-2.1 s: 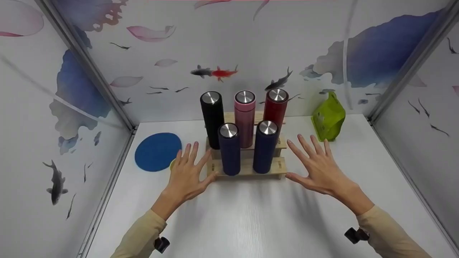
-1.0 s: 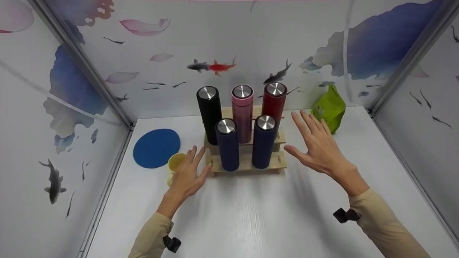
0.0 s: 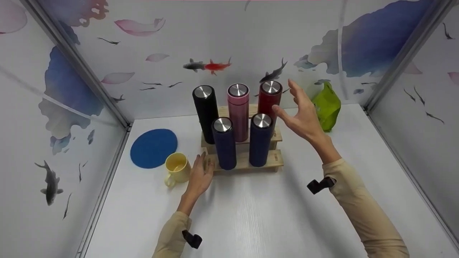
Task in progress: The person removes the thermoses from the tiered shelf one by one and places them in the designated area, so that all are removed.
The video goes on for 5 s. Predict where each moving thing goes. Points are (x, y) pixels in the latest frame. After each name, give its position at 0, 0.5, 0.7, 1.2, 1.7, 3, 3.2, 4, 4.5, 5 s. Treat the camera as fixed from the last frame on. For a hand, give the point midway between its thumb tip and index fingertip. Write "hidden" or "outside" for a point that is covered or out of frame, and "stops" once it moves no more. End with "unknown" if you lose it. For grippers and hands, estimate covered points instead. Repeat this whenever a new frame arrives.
red thermos: (268, 104) (268, 104) (268, 104) (268, 103) (268, 104) (294, 108) (303, 107) (333, 111) (345, 120) (350, 130)
right hand: (283, 95) (276, 91) (275, 91) (274, 92) (275, 93) (307, 90) (316, 88) (348, 91) (359, 100) (366, 112)

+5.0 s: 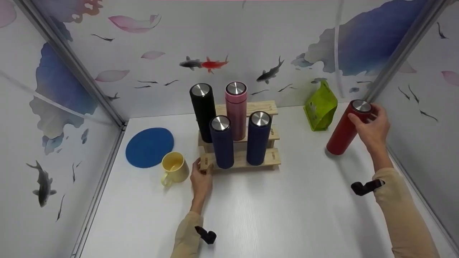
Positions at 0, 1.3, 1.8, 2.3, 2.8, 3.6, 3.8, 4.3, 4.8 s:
right hand: (363, 110) (366, 112) (358, 92) (339, 81) (318, 79) (280, 79) (270, 79) (250, 85) (240, 93)

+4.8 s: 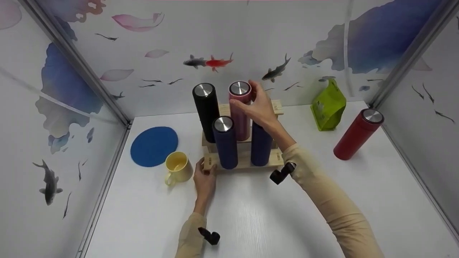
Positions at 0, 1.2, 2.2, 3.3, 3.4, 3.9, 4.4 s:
pink thermos: (240, 112) (250, 108) (284, 104) (316, 116) (319, 118) (324, 129) (328, 134)
right hand: (244, 93) (256, 89) (292, 82) (326, 95) (328, 97) (334, 109) (338, 116)

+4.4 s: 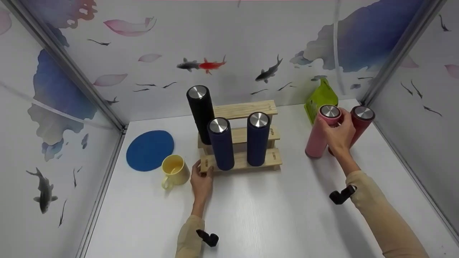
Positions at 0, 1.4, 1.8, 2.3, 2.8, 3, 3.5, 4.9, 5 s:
right hand: (331, 114) (336, 110) (327, 91) (294, 80) (267, 74) (257, 74) (232, 79) (202, 97) (203, 98)

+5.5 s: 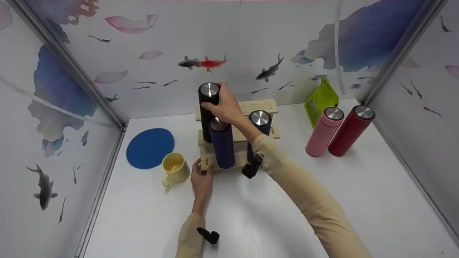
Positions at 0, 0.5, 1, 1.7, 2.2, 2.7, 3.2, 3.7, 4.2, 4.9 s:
black thermos: (209, 112) (223, 105) (235, 102) (259, 95) (277, 93) (292, 93) (300, 100) (299, 113) (297, 122) (297, 129)
right hand: (212, 95) (225, 89) (239, 82) (265, 76) (284, 74) (299, 73) (307, 79) (304, 93) (304, 103) (303, 112)

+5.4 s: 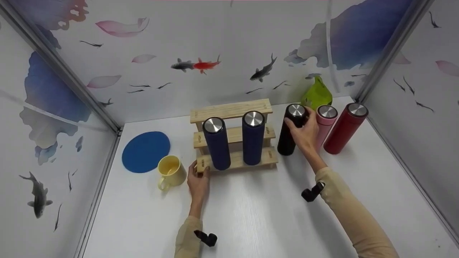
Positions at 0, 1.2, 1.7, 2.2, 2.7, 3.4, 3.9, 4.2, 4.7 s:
dark blue thermos: (252, 138) (252, 138) (252, 138) (252, 138) (252, 138) (252, 139) (256, 140) (260, 141) (269, 140)
right hand: (298, 114) (303, 105) (295, 106) (279, 113) (263, 120) (255, 126) (259, 130) (265, 131) (276, 129)

